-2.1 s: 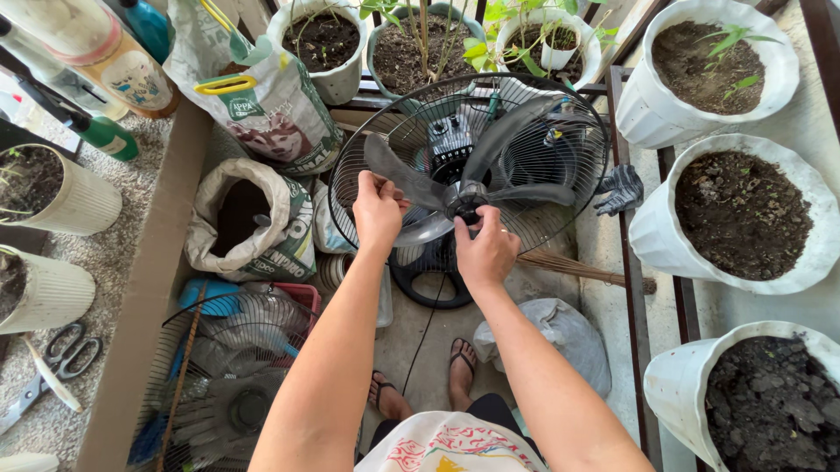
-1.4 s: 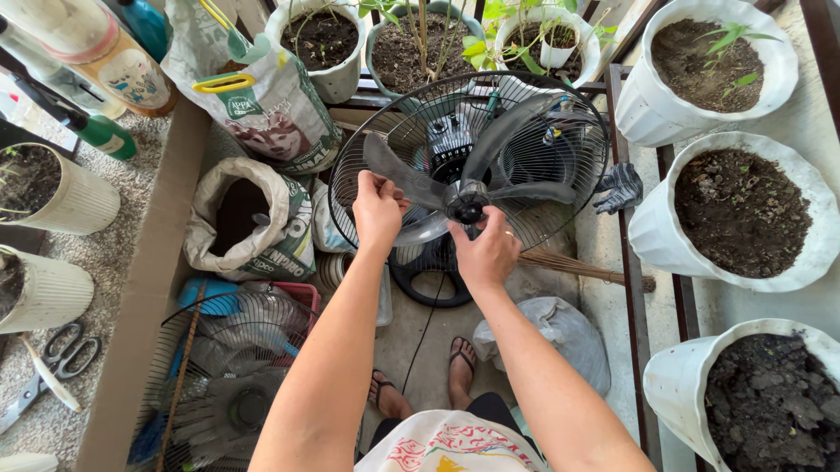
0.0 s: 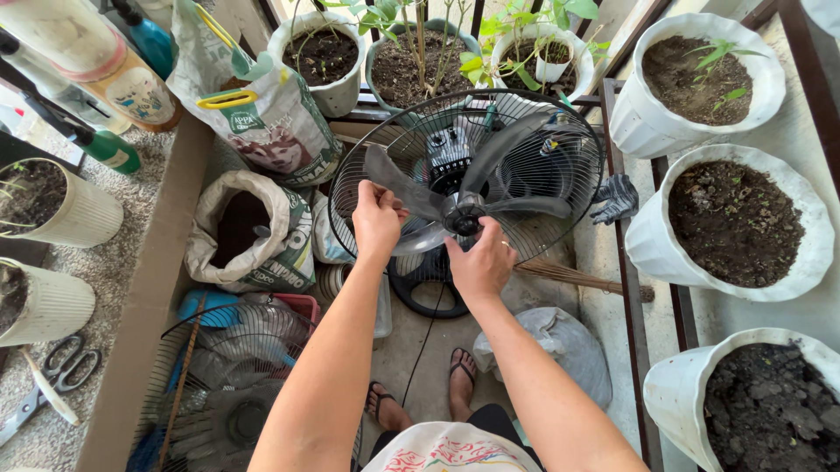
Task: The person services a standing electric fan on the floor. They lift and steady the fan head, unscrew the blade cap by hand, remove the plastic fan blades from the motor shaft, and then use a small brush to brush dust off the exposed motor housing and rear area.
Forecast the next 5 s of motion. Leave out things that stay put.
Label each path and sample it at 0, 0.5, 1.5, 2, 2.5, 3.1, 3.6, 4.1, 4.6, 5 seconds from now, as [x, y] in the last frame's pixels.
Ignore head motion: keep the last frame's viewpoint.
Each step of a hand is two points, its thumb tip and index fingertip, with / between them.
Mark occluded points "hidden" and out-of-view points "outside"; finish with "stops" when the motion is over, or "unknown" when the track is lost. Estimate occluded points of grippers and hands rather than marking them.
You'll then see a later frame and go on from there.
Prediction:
right hand: [450, 240]/[479, 222] [451, 241]/[478, 221] [451, 234]/[479, 218] [453, 232]/[478, 224] [455, 223]/[481, 228] [452, 226]/[480, 232] [452, 229]/[483, 230] [453, 233]/[486, 229] stops

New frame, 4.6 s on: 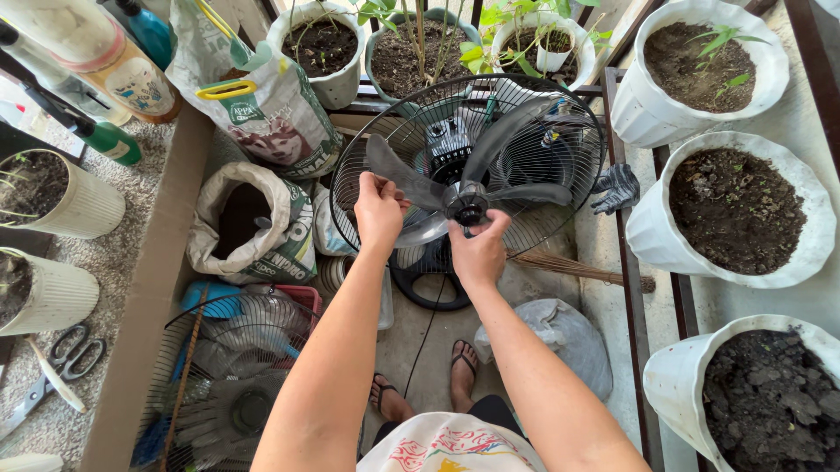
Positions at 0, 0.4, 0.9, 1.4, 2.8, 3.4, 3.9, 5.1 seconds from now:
black blade cap: [470, 210] [470, 211] [470, 211] [470, 212] [469, 233] [321, 356] hidden [256, 407]
left hand: [391, 182]/[390, 185] [390, 183]/[390, 186] [390, 182]/[390, 185] [390, 183]/[389, 186] [393, 199]/[382, 191] [347, 359]/[331, 341] [302, 343]/[278, 333] [462, 223]/[442, 207]
right hand: [453, 223]/[488, 216] [452, 227]/[487, 217] [454, 225]/[482, 211] [454, 223]/[483, 214] [470, 234]/[473, 232] [366, 356]/[362, 330] [459, 284]/[467, 268] [468, 219]/[489, 197]

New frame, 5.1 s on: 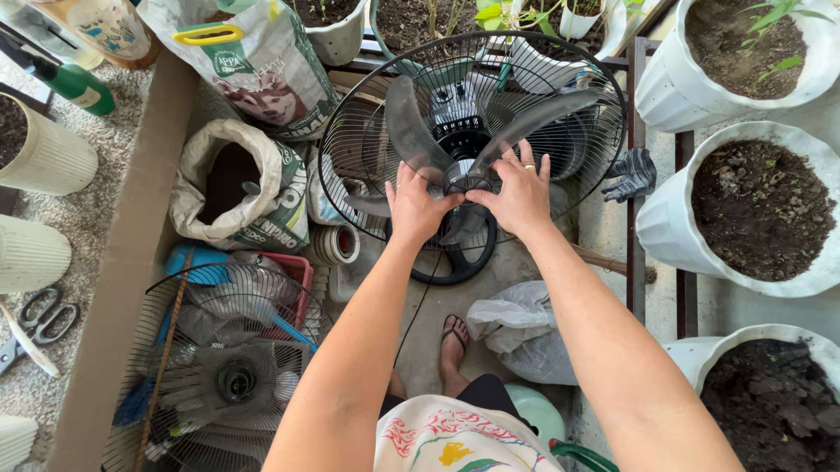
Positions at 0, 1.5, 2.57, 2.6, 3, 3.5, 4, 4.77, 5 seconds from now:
translucent grey fan blades: [465, 181] [462, 213] [262, 357] [259, 360] [216, 386] [209, 365] stops
left hand: [462, 202]/[441, 183] [451, 243]/[441, 202] [261, 376]/[271, 376] [259, 379]/[269, 380] [228, 391]/[239, 397] [244, 370]/[213, 395] [343, 183]/[305, 128] [332, 167]/[322, 118] [332, 169]/[324, 121]
right hand: [469, 199]/[493, 175] [478, 240]/[493, 199] [360, 273]/[363, 262] [362, 274]/[364, 263] [387, 276]/[390, 269] [438, 263]/[438, 258] [466, 189]/[497, 190] [447, 229]/[476, 225] [452, 223]/[477, 218]

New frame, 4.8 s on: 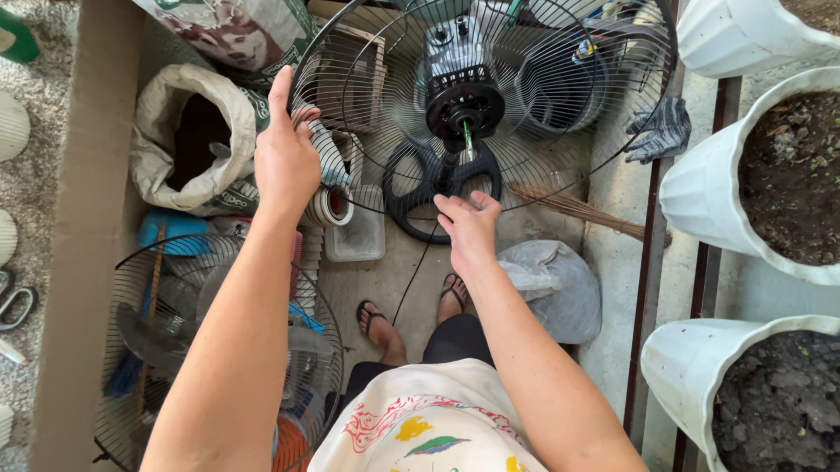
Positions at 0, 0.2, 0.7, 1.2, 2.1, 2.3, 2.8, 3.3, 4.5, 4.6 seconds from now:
black standing fan with rear wire guard: [470, 98] [471, 98] [471, 94] [472, 90] [474, 89] [473, 88] stops
left hand: [301, 128]/[282, 66] [301, 129]/[285, 70] [302, 132]/[287, 72] [305, 132]/[300, 83] [304, 125]/[308, 80] [305, 123]/[307, 83] stops
right hand: [440, 198]/[473, 191] [445, 191]/[475, 183] [448, 169]/[480, 162] [448, 107]/[485, 111] [454, 129]/[479, 100] [442, 117]/[498, 95] [456, 102]/[485, 112] [470, 115]/[497, 119] [468, 99]/[493, 101] [456, 102]/[485, 98]

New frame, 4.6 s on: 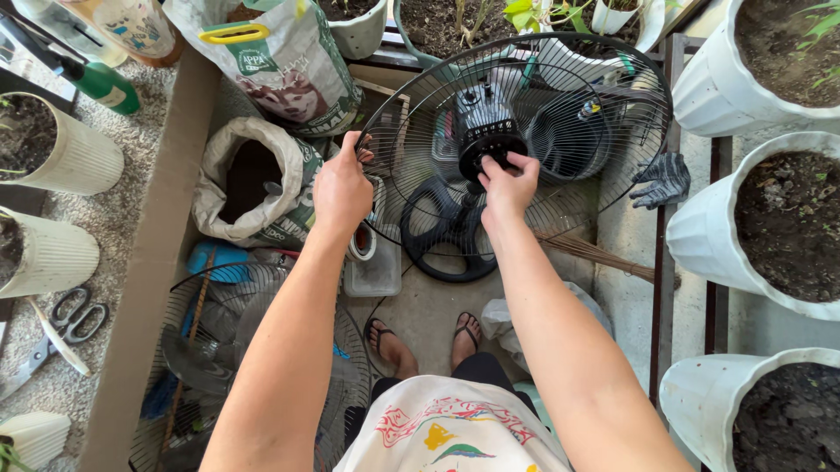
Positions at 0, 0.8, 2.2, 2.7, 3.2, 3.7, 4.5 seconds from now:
right hand: [484, 154]/[508, 151] [480, 154]/[506, 153] [492, 152]/[512, 163] [481, 165]/[525, 157] [478, 154]/[504, 145] [484, 158]/[513, 159] [495, 150]/[511, 159]

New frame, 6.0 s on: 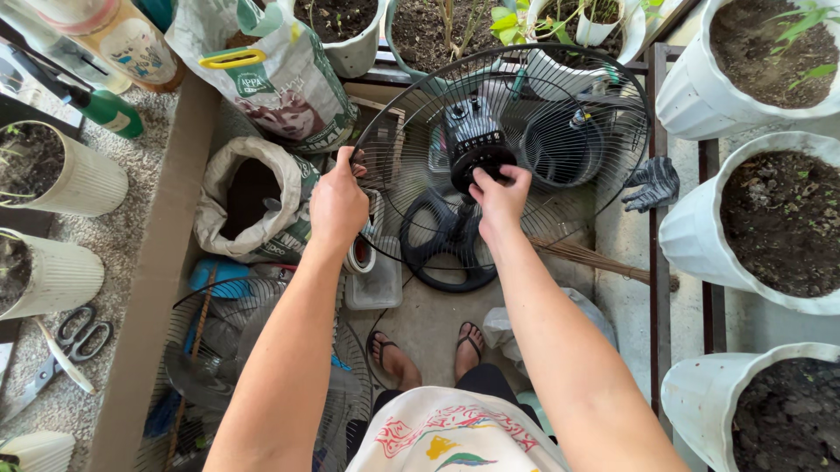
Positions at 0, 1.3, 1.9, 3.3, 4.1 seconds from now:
right hand: [475, 165]/[502, 162] [475, 170]/[503, 172] [483, 168]/[508, 174] [496, 164]/[492, 172] [484, 162]/[502, 168]

